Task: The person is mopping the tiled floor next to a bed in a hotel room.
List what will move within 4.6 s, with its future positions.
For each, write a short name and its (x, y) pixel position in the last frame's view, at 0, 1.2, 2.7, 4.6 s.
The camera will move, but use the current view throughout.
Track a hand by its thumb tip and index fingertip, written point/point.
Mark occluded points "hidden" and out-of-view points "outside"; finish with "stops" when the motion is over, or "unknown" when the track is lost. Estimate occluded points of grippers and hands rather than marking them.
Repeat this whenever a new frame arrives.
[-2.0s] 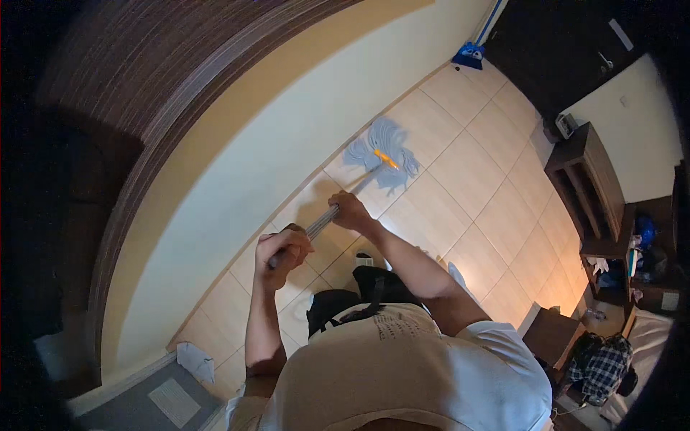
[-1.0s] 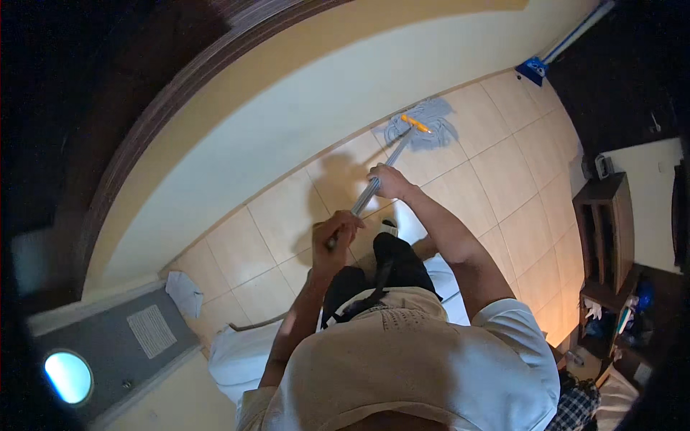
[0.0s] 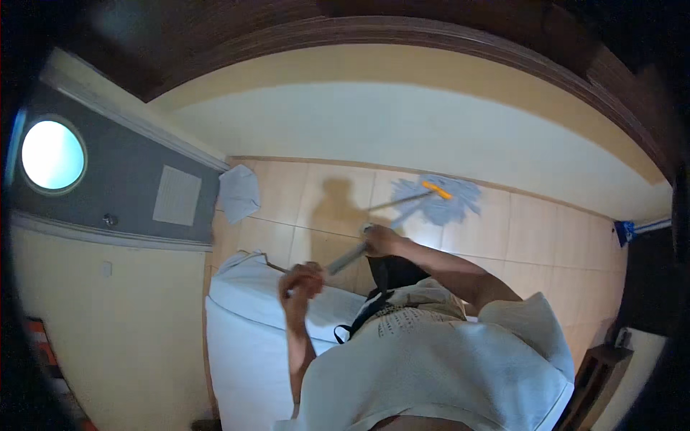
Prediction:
grey string mop with orange clamp: (405, 215) (347, 158) (248, 174) (288, 223)
left hand: (308, 280)/(313, 279) (227, 147)/(230, 154) (156, 185)/(166, 184) (185, 182)/(191, 183)
right hand: (365, 251)/(367, 245) (303, 177)/(311, 176) (227, 195)/(226, 189) (265, 219)/(272, 216)

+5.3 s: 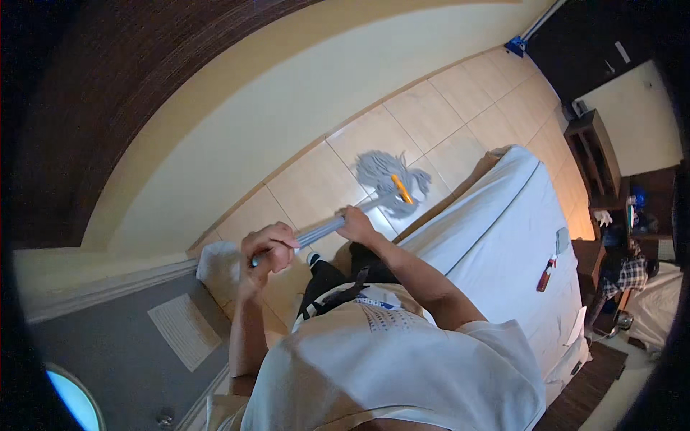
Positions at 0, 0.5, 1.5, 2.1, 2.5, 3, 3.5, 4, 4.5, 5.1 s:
grey string mop with orange clamp: (372, 205) (395, 163) (445, 143) (466, 115) (454, 80) (345, 152) (373, 160) (435, 131) (385, 149) (425, 105)
left hand: (281, 250)/(293, 249) (377, 221)/(387, 216) (431, 158)/(442, 161) (452, 113)/(457, 115) (447, 95)/(453, 95) (291, 256)/(296, 255) (283, 256)/(282, 249) (386, 171)/(386, 175) (297, 222)/(302, 211) (411, 125)/(409, 128)
right hand: (337, 226)/(335, 218) (369, 188)/(369, 181) (405, 166)/(407, 165) (434, 142)/(435, 138) (427, 113)/(430, 113) (310, 229)/(304, 221) (323, 222)/(325, 215) (383, 178)/(385, 173) (335, 204)/(334, 199) (382, 146)/(379, 141)

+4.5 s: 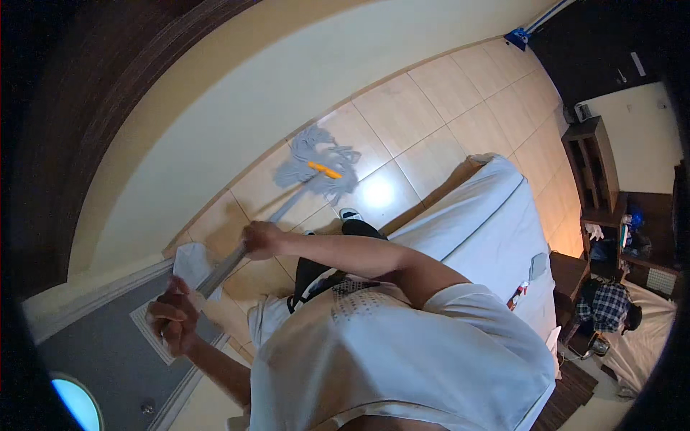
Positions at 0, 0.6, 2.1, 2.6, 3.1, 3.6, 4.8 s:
grey string mop with orange clamp: (290, 203) (338, 148) (251, 216) (298, 169) (222, 246) (337, 188) (368, 205)
left hand: (175, 317)/(174, 312) (261, 226)/(267, 223) (202, 363)/(178, 346) (223, 284)/(230, 280) (202, 357)/(195, 355) (235, 287)/(242, 283) (248, 261)/(257, 261)
right hand: (252, 250)/(252, 244) (305, 184)/(304, 176) (246, 277)/(246, 270) (282, 222)/(280, 214) (229, 287)/(229, 282) (301, 236)/(304, 225) (328, 229)/(330, 215)

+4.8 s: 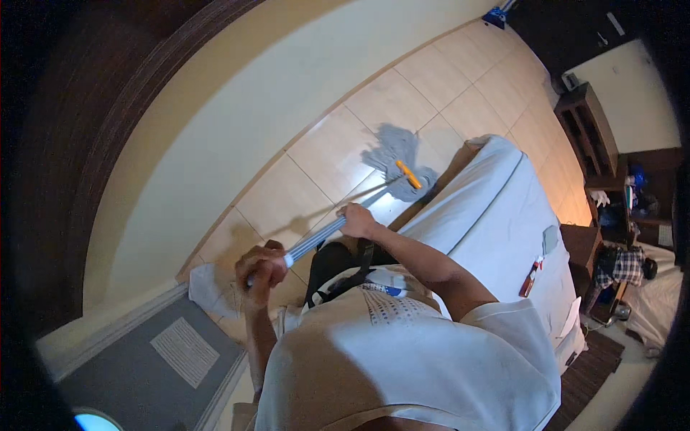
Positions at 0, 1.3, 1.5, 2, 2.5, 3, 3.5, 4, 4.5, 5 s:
grey string mop with orange clamp: (376, 197) (351, 157) (359, 169) (363, 177) (380, 202) (355, 184) (359, 184) (273, 229) (331, 170) (267, 240)
left hand: (265, 266)/(274, 265) (294, 234)/(304, 234) (282, 231)/(293, 227) (280, 232)/(292, 236) (270, 238)/(279, 243) (282, 264)/(292, 260) (292, 268)/(301, 268) (218, 372)/(222, 357) (279, 273)/(287, 272) (220, 373)/(224, 366)
right hand: (339, 229)/(339, 215) (321, 186)/(320, 179) (322, 192)/(320, 183) (331, 198)/(328, 193) (336, 218)/(333, 210) (325, 210)/(323, 202) (335, 214)/(332, 205) (260, 279)/(259, 273) (315, 213)/(315, 201) (259, 283)/(257, 278)

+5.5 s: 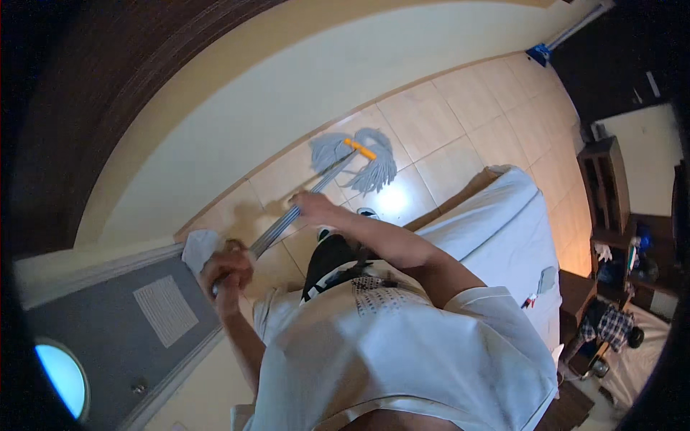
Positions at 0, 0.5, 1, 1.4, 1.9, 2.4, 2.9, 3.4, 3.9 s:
grey string mop with orange clamp: (329, 178) (401, 193) (387, 166) (401, 201) (308, 194) (303, 204) (363, 161) (271, 231) (355, 160)
left hand: (233, 274)/(239, 265) (310, 214)/(321, 220) (329, 214)/(337, 214) (300, 227)/(307, 228) (219, 309)/(225, 301) (199, 337)/(203, 327) (284, 255)/(292, 258) (210, 364)/(211, 355) (285, 253)/(290, 254)
right hand: (293, 218)/(294, 210) (360, 206)/(362, 204) (348, 183)/(348, 177) (357, 210)/(358, 207) (276, 239)/(277, 232) (266, 258)/(268, 252) (333, 208)/(335, 202) (248, 282)/(259, 277) (324, 202)/(325, 195)

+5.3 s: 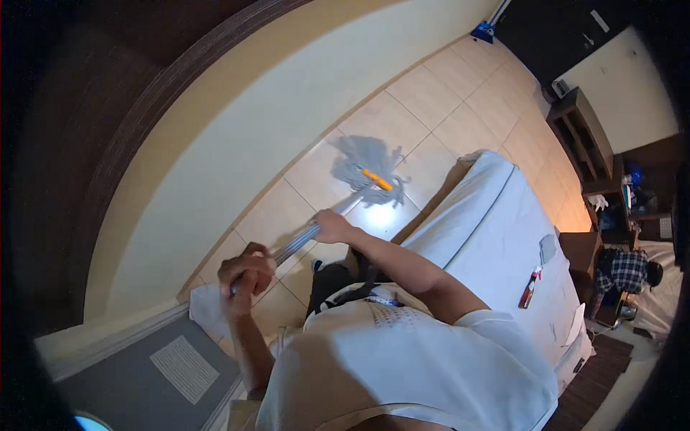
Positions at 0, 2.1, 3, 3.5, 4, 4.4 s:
grey string mop with orange clamp: (348, 205) (402, 76) (358, 138) (445, 122) (403, 107) (453, 125)
left hand: (250, 272)/(262, 274) (389, 97)/(391, 112) (331, 242)/(332, 239) (395, 153)/(399, 165) (382, 105)/(382, 112) (400, 112)/(402, 122)
right hand: (314, 237)/(313, 230) (381, 129)/(377, 126) (324, 212)/(325, 210) (409, 168)/(409, 166) (354, 158)/(352, 154) (405, 163)/(403, 159)

